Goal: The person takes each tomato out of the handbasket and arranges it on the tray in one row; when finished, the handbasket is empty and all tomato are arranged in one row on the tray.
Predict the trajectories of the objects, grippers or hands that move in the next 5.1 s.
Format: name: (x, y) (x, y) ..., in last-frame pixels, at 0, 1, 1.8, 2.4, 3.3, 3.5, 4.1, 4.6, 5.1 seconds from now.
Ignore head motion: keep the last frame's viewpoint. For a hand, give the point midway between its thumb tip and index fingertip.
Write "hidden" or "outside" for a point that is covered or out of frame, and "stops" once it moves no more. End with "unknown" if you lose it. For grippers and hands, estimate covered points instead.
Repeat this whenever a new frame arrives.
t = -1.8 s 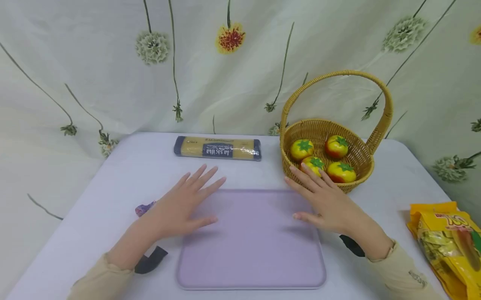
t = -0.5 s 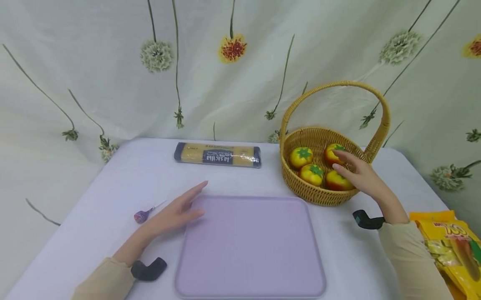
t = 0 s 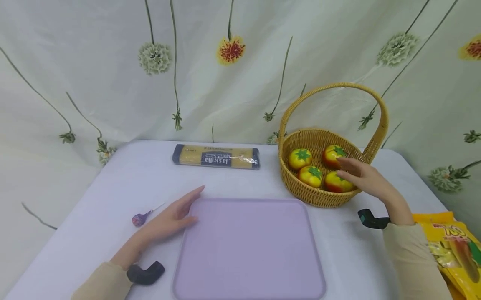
yellow-red tomato: (338, 182) (338, 182) (336, 182) (335, 181) (330, 169) (313, 168) (232, 196) (208, 206) (202, 210)
right hand: (327, 166) (326, 176) (321, 178) (321, 177) (318, 164) (301, 164) (220, 191) (195, 201) (191, 203)

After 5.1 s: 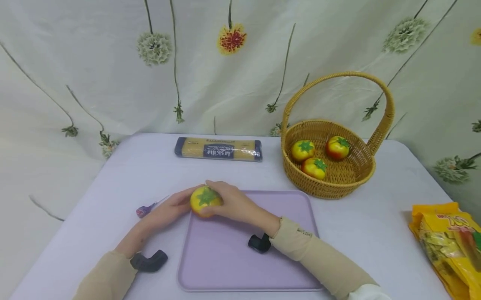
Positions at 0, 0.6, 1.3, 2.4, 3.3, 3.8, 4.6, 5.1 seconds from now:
yellow-red tomato: (313, 169) (313, 169) (313, 169) (313, 169) (310, 167) (313, 164) (243, 183) (237, 198)
right hand: (194, 195) (228, 159) (331, 144) (305, 165) (299, 165) (301, 160) (232, 182) (225, 194)

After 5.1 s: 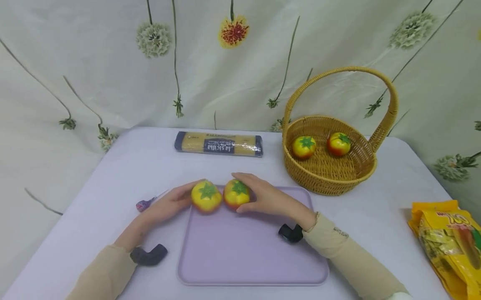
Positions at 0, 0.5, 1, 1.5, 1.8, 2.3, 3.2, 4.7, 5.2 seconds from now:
yellow-red tomato: (304, 148) (304, 148) (304, 148) (304, 148) (304, 148) (303, 147) (301, 147) (307, 135) (294, 153)
right hand: (226, 190) (276, 138) (303, 124) (300, 133) (298, 136) (295, 142) (295, 145) (301, 132) (289, 153)

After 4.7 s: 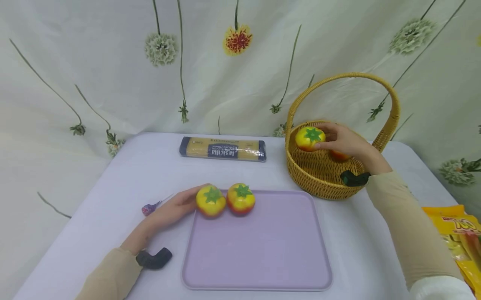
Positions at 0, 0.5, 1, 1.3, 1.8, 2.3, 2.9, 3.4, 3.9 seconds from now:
yellow-red tomato: (310, 139) (298, 158) (274, 196) (272, 201) stops
right hand: (304, 137) (292, 157) (267, 193) (266, 196) (268, 193) (286, 156) (336, 109) (337, 125) (336, 129)

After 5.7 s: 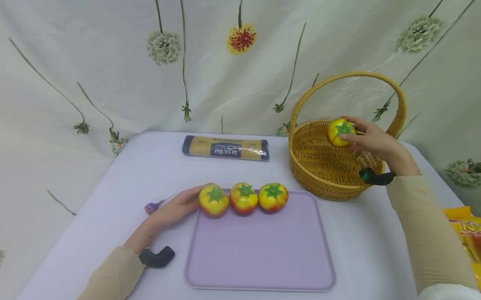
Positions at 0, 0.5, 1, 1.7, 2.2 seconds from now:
yellow-red tomato: (341, 133) (323, 171) (305, 207) (304, 201) (303, 198)
right hand: (330, 126) (315, 166) (296, 203) (301, 196) (311, 199)

